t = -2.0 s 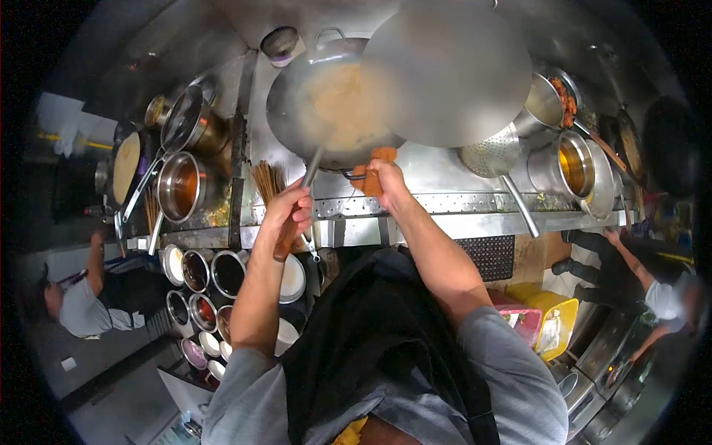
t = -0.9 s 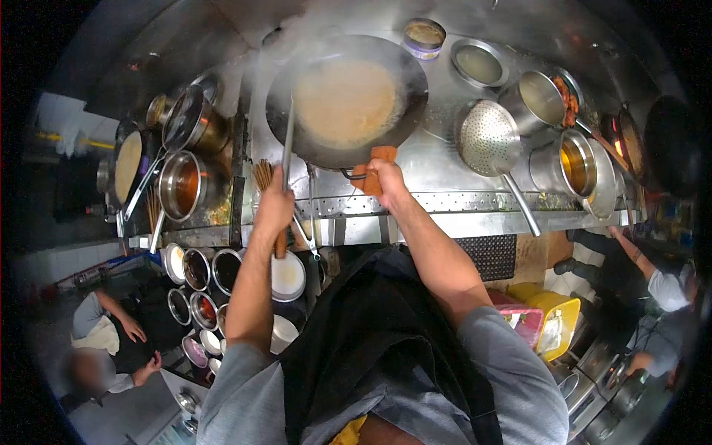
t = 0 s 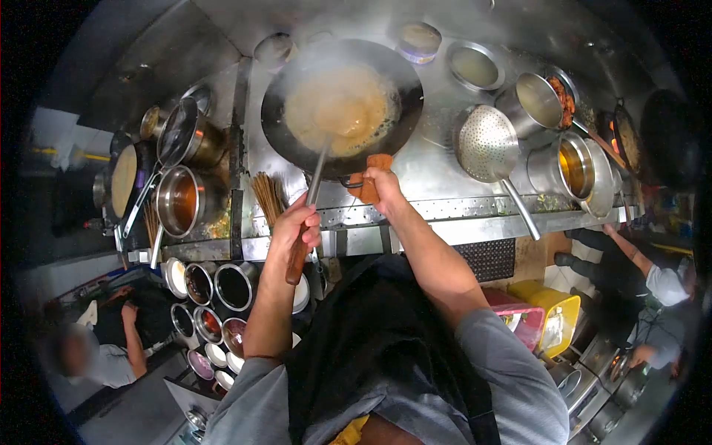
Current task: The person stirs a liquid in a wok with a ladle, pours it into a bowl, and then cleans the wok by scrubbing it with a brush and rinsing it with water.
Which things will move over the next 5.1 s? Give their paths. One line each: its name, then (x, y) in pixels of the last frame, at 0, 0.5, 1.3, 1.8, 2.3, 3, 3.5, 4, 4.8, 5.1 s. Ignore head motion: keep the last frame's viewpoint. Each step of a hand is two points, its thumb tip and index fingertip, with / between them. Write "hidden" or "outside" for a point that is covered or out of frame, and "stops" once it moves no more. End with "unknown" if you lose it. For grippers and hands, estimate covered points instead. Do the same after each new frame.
black wok: (343, 108) (342, 108) (342, 110) (347, 135) (349, 138) (350, 140) (352, 138) (350, 137) (385, 258) (401, 363)
metal ladle with wooden handle: (318, 175) (279, 140) (314, 175) (271, 176) (276, 162) (307, 215) (278, 189) (319, 216) (452, 368) (479, 414)
orange cloth: (370, 178) (370, 178) (374, 179) (388, 217) (387, 221) (389, 224) (390, 223) (399, 220) (493, 247) (492, 305)
left hand: (312, 205)/(312, 192) (283, 205)/(272, 171) (305, 197)/(313, 184) (276, 240)/(266, 206) (271, 206)/(263, 175) (299, 264)/(299, 236) (277, 248)/(264, 214) (318, 258)/(312, 234) (479, 384)/(455, 365) (511, 413)/(488, 405)
right hand: (366, 171)/(363, 169) (366, 173)/(362, 169) (367, 172)/(363, 171) (383, 209)/(379, 205) (382, 215)/(377, 210) (383, 217)/(377, 209) (384, 217)/(378, 211) (392, 214)/(387, 207) (486, 251)/(471, 246) (489, 314)/(478, 310)

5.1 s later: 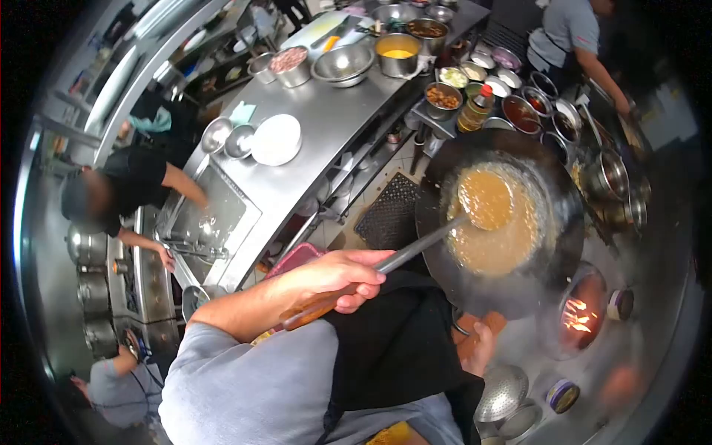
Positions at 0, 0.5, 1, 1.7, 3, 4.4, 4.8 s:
black wok: (500, 222) (383, 133) (333, 105) (334, 69) (311, 62) (286, 61) (282, 57)
metal ladle with wooden handle: (421, 245) (285, 199) (246, 165) (240, 145) (239, 170) (227, 151) (224, 138)
orange cloth: (481, 330) (421, 238) (387, 177) (398, 115) (377, 102) (350, 97) (346, 95)
left hand: (381, 280)/(399, 258) (262, 246)/(280, 222) (225, 209)/(244, 192) (234, 178)/(240, 170) (259, 217)/(241, 202) (237, 197)/(222, 180) (229, 183)/(217, 165)
right hand: (479, 324)/(477, 315) (417, 228)/(413, 221) (379, 170)/(375, 166) (391, 110)/(389, 105) (370, 97)/(367, 91) (343, 93)/(342, 82) (340, 90)/(337, 82)

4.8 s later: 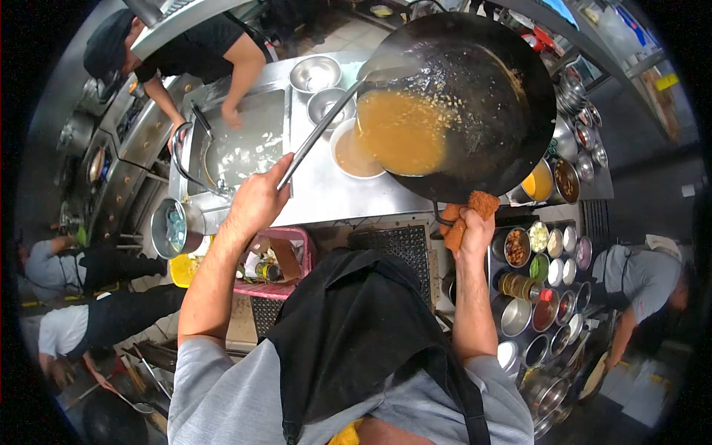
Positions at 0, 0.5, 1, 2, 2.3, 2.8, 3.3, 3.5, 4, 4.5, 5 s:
black wok: (456, 108) (452, 100) (452, 96) (453, 91) (448, 90) stops
metal ladle with wooden handle: (319, 131) (314, 154) (326, 129) (333, 173) (349, 135) (304, 181) (315, 181) (329, 166) (294, 188) (314, 182) (342, 185)
orange cloth: (465, 219) (460, 210) (461, 208) (459, 203) (456, 203) stops
left hand: (285, 190)/(289, 155) (274, 220)/(278, 186) (289, 186)/(294, 153) (286, 227)/(296, 198) (312, 197)/(315, 163) (257, 242)/(267, 211) (282, 245)/(284, 214) (294, 230)/(297, 199) (250, 246)/(259, 219) (277, 242)/(282, 213) (298, 241)/(307, 214)
right hand: (465, 210)/(471, 194) (460, 201)/(468, 185) (462, 200)/(468, 185) (460, 193)/(467, 180) stops

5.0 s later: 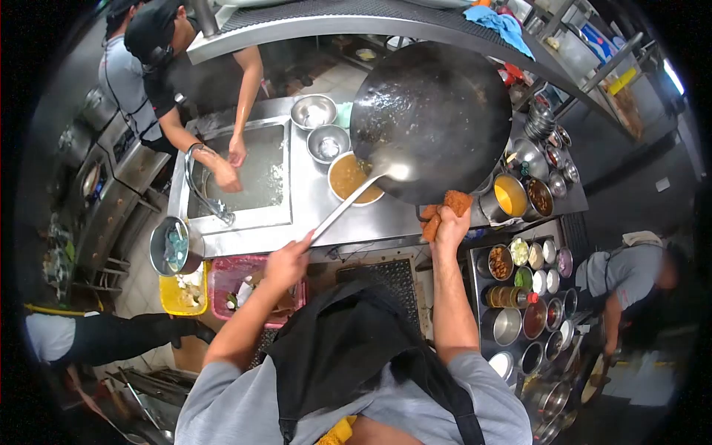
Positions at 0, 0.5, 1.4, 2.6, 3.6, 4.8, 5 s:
black wok: (432, 122) (434, 124) (435, 129) outside outside stops
metal ladle with wooden handle: (344, 206) (316, 204) (295, 214) (468, 444) outside outside outside
orange cloth: (442, 214) (441, 216) (443, 219) outside outside (397, 422) (397, 422)
left hand: (304, 257)/(313, 231) (276, 254)/(287, 230) (256, 266)/(266, 241) (422, 425)/(436, 424) outside outside outside
right hand: (444, 208)/(451, 196) (444, 209)/(454, 198) (442, 214)/(450, 204) outside outside (382, 395)/(378, 394) (386, 395)/(382, 392)

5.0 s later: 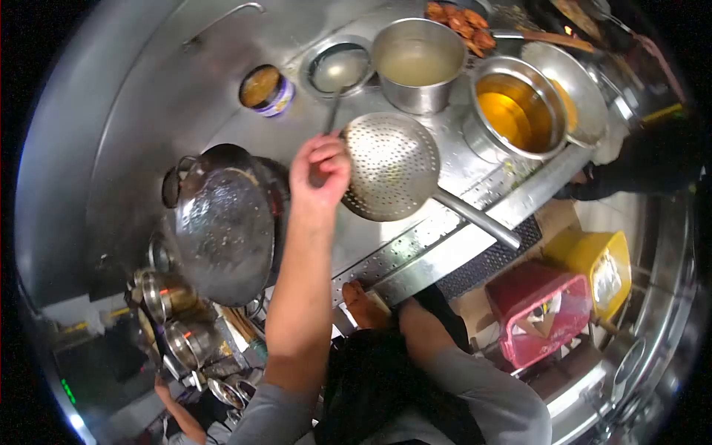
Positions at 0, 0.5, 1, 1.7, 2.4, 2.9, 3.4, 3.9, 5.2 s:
metal ladle with wooden handle: (332, 117) (203, 286) (218, 368) (324, 127) (293, 160) (203, 364) (196, 341) (316, 144) (205, 330)
left hand: (317, 137)/(323, 134) (208, 328)/(214, 310) (237, 415)/(236, 398) (356, 163)/(341, 147) (280, 193)/(284, 193) (221, 388)/(220, 379) (240, 385)/(218, 365) (358, 205)/(337, 182) (226, 377)/(219, 345)
right hand: (379, 290)/(383, 286) (372, 284)/(373, 283) (440, 308)/(438, 307) (534, 325)/(532, 322) (522, 306)/(524, 297) (254, 331)/(253, 315) (250, 341)/(233, 331) (534, 313)/(534, 301) (485, 345)/(491, 333)

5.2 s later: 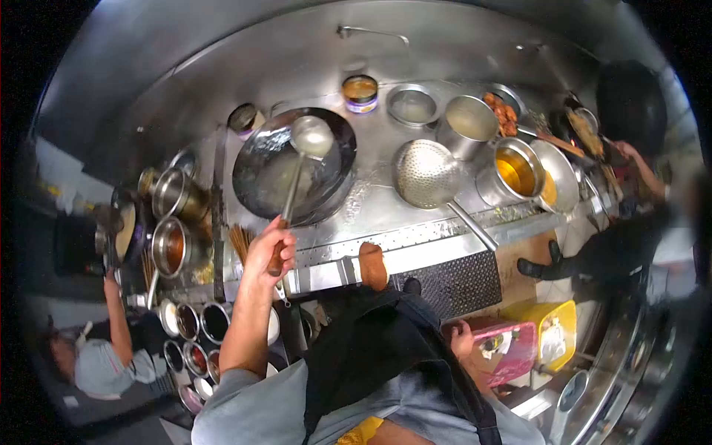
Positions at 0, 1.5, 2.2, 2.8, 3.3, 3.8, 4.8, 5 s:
metal ladle with wooden handle: (294, 189) (385, 67) (427, 119) (395, 127) (233, 208) (206, 206) (267, 240) (270, 241)
bamboo wok brush: (243, 247) (243, 247) (243, 247) (243, 247) (240, 253) (270, 260) (317, 155) (324, 153)
left hand: (286, 232)/(282, 215) (359, 111)/(357, 84) (443, 130)/(443, 131) (388, 141)/(388, 144) (235, 232)/(242, 217) (208, 250)/(207, 224) (285, 246)/(284, 251) (291, 247)/(290, 251)
right hand: (456, 328)/(461, 320) (500, 315)/(504, 309) (522, 351)/(527, 348) (489, 283)/(492, 274) (248, 274)/(249, 263) (294, 275)/(295, 265) (325, 156)/(326, 148) (329, 146)/(327, 143)

